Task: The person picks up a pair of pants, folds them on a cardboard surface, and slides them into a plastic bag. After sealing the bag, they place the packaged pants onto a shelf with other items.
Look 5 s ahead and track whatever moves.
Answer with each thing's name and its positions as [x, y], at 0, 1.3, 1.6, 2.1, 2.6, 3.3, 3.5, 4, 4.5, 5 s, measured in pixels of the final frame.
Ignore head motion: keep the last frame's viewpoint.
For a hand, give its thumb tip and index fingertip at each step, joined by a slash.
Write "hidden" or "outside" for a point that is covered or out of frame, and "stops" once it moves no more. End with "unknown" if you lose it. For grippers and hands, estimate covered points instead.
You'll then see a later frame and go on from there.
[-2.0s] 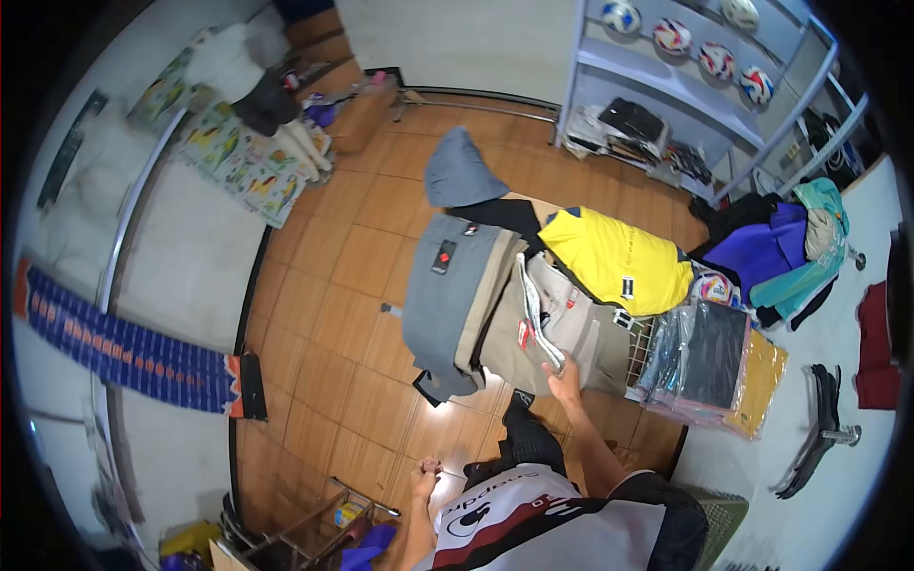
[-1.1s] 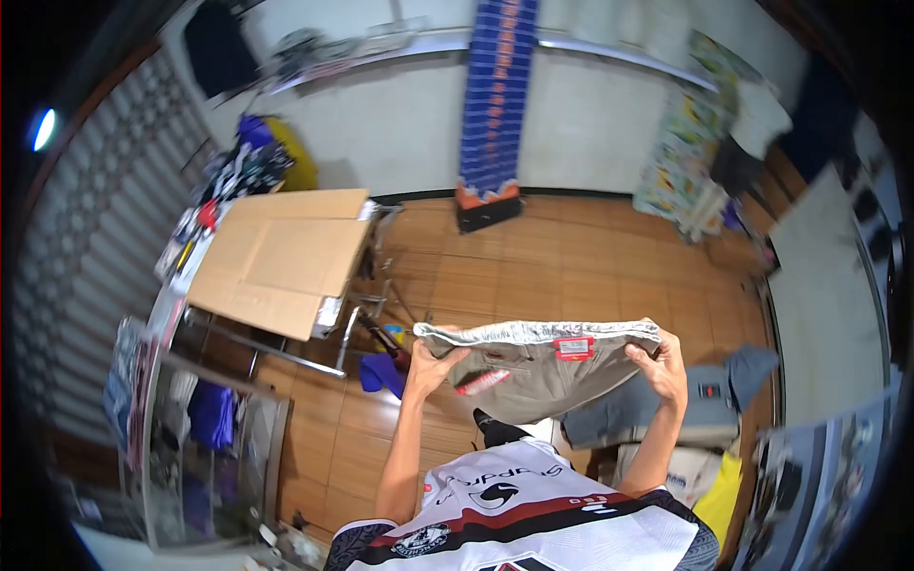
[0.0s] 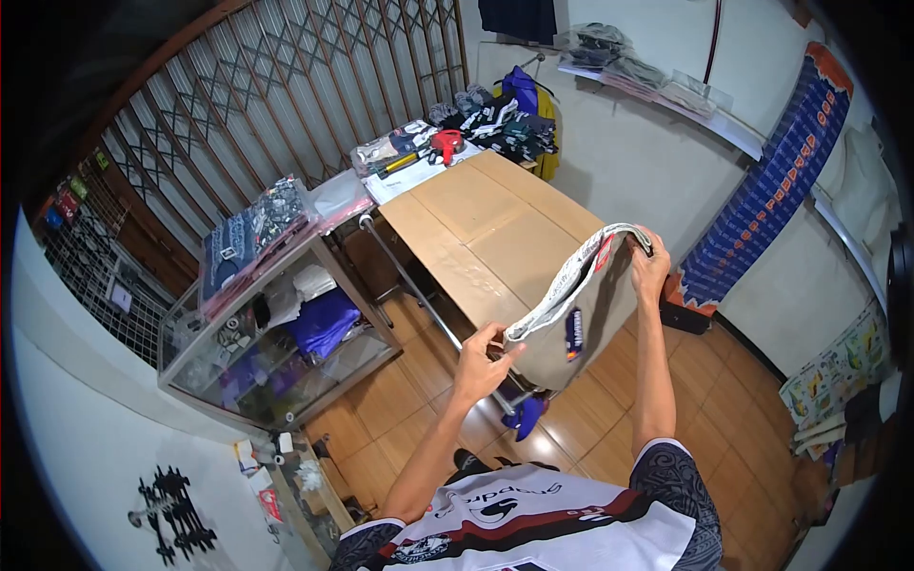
khaki pants with tags: [578, 314] [542, 302] [533, 286] [490, 251] [483, 238] [483, 235] [483, 235] [483, 235] [460, 191] [443, 167]
cardboard folding board flap: [536, 257] [536, 257] [536, 257] [536, 257] [536, 257] [536, 257] [536, 257] [566, 312] [570, 281] [572, 218]
left hand: [523, 348]/[514, 333] [520, 276]/[521, 263] [513, 250]/[517, 242] [449, 204]/[449, 203] [442, 191]/[441, 193] [441, 190]/[440, 191] [441, 189]/[439, 190] [441, 189]/[439, 186] [437, 190]/[437, 187] [412, 196]/[412, 192]
right hand: [631, 239]/[637, 228] [569, 286]/[584, 282] [565, 304]/[579, 304] [518, 273]/[541, 271] [509, 257]/[530, 254] unknown

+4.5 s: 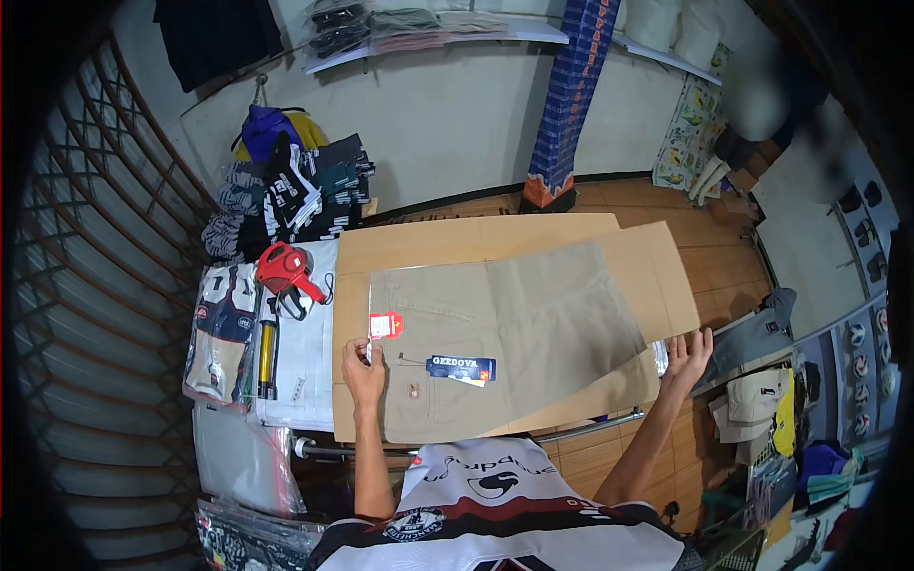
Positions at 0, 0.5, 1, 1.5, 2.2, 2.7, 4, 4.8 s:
khaki pants with tags: [500, 343] [478, 345] [412, 426] [412, 426] [412, 426] [416, 368] [419, 329] [435, 317]
cardboard folding board flap: [600, 297] [591, 250] [378, 310] [381, 303] [591, 294] [578, 305] stops
left hand: [376, 348]/[366, 344] [369, 391]/[359, 385] [359, 415]/[355, 406] [378, 375]/[359, 372] [379, 369]/[366, 371] [370, 371]/[363, 377] [428, 316]/[390, 295] [464, 314]/[431, 279]
right hand: [706, 336]/[705, 327] [603, 349]/[566, 331] [447, 391]/[447, 353] [462, 376]/[465, 342] [508, 376]/[515, 391] [482, 353]/[491, 364] [485, 329]/[489, 311] [561, 367]/[571, 350]

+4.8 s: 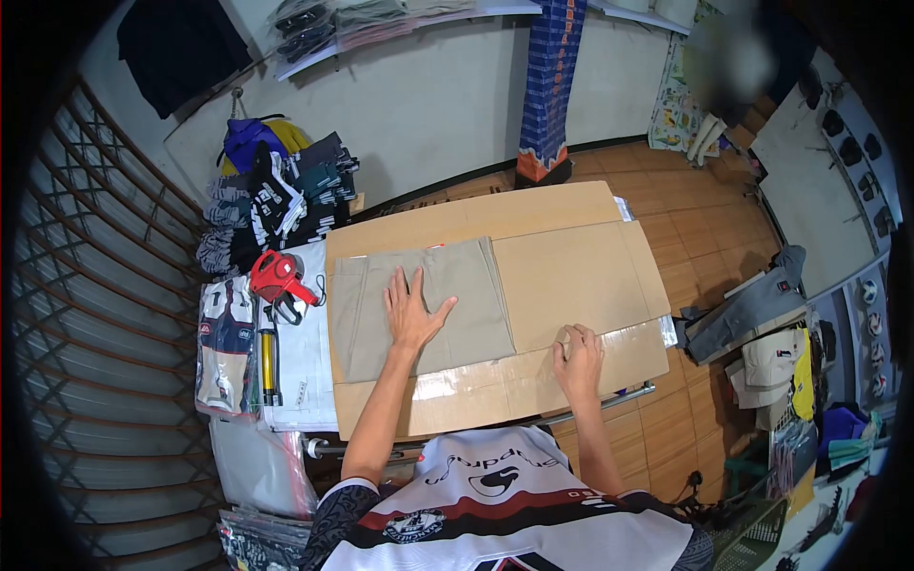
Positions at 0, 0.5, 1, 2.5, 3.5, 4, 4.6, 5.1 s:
clear plastic bag: [260, 465] [260, 465] [255, 468] [474, 339] [632, 248] [684, 249] [662, 264] [658, 265]
left hand: [453, 302]/[417, 269] [370, 357]/[359, 351] [293, 457]/[282, 460] [558, 324]/[547, 319] [631, 301]/[632, 291] [645, 225]/[642, 217] [638, 211]/[626, 206] [637, 214]/[629, 210]
right hand: [559, 347]/[569, 329] [541, 326]/[553, 306] [531, 305]/[543, 289] [597, 302]/[600, 278] [689, 280]/[688, 278] [703, 299]/[703, 301] [681, 300]/[685, 300] [676, 315]/[682, 313]

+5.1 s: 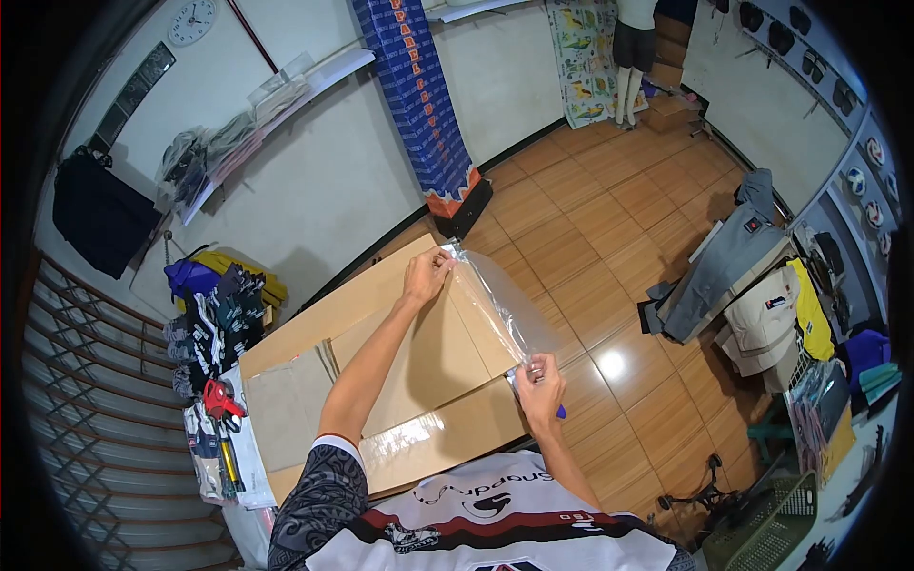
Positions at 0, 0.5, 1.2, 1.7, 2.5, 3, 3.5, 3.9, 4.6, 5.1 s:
khaki pants with tags: [288, 403] [288, 403] [288, 403] [296, 414] [310, 401] [319, 391] [316, 394] [316, 395] [333, 394] [348, 387]
clear plastic bag: [503, 307] [464, 327] [428, 354] [408, 362] [406, 358] [409, 359] [413, 361] [414, 361] [403, 364] [404, 365]
left hand: [454, 262]/[448, 261] [409, 293]/[407, 289] [347, 331]/[347, 326] [304, 371]/[303, 353] [345, 381]/[344, 358] [352, 361]/[347, 342] [359, 444]/[356, 417] [366, 431]/[362, 406] [326, 421]/[315, 399] [322, 429]/[308, 413]
right hand: [522, 366]/[532, 360] [464, 402]/[473, 403] [385, 438]/[392, 438] [375, 410]/[382, 406] [356, 371]/[367, 375] [372, 408]/[372, 402] [380, 432]/[383, 421] [376, 430]/[381, 424] [373, 431]/[378, 430] [371, 433]/[376, 431]

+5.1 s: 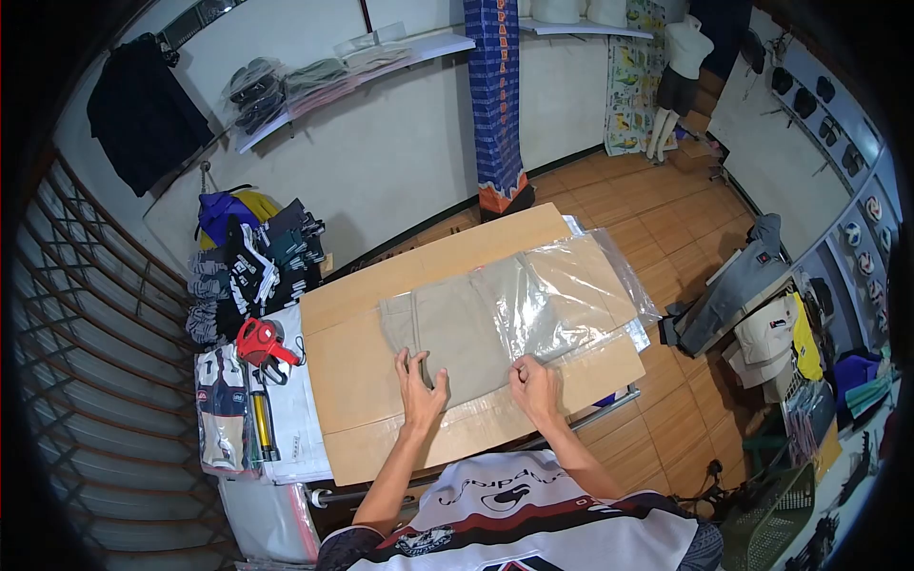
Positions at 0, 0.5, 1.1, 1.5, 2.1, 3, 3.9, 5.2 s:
khaki pants with tags: [474, 328] [513, 313] [526, 313] [546, 301] [583, 287] [576, 290] [712, 191] [555, 309]
clear plastic bag: [568, 297] [570, 296] [559, 302] [564, 296] [583, 287] [575, 291] [710, 190] [557, 314]
left hand: [441, 372]/[424, 354] [481, 361]/[469, 338] [479, 392]/[471, 340] [504, 379]/[497, 328] [541, 360]/[537, 310] [508, 338]/[502, 329] [567, 324]/[548, 309] [520, 404]/[525, 407]
right hand: [515, 370]/[518, 370] [517, 372]/[520, 371] [546, 366]/[550, 365] [560, 357]/[562, 354] [613, 336]/[614, 334] [623, 270]/[619, 268] [749, 206]/[743, 191] [605, 292]/[607, 276]

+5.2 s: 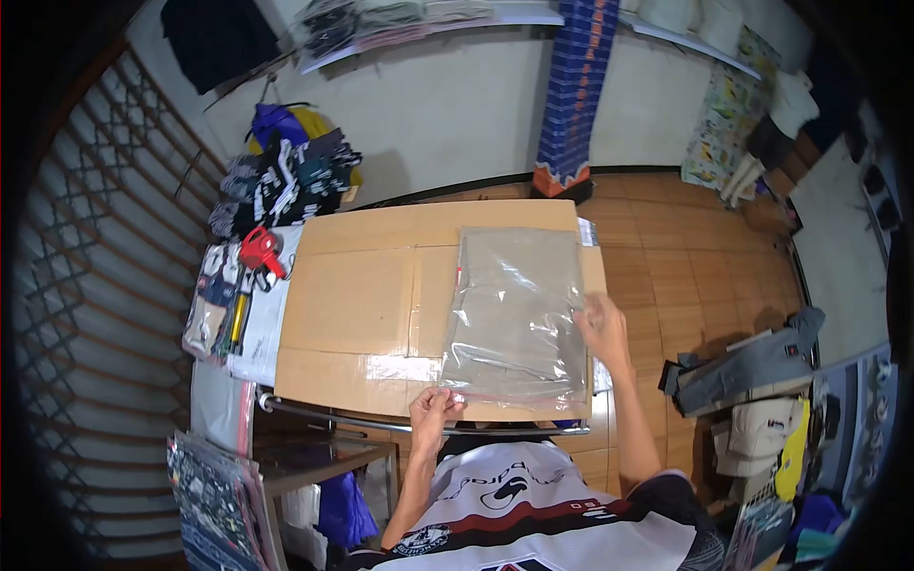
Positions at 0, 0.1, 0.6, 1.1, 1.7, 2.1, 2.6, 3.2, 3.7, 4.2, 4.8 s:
left hand: [445, 389]/[450, 394] [444, 382]/[448, 387] [441, 377]/[443, 384] [418, 378]/[424, 386] [419, 380]/[425, 387] [419, 379]/[425, 386] [420, 380]/[425, 387] stops
right hand: [578, 314]/[588, 298] [587, 353]/[597, 342] [574, 399]/[570, 404] [558, 414]/[554, 417] [557, 418]/[551, 421] [553, 422]/[552, 422] [542, 417]/[562, 420] [557, 425]/[564, 419] [563, 419]/[553, 417] [559, 417]/[550, 417] [551, 416]/[543, 418]

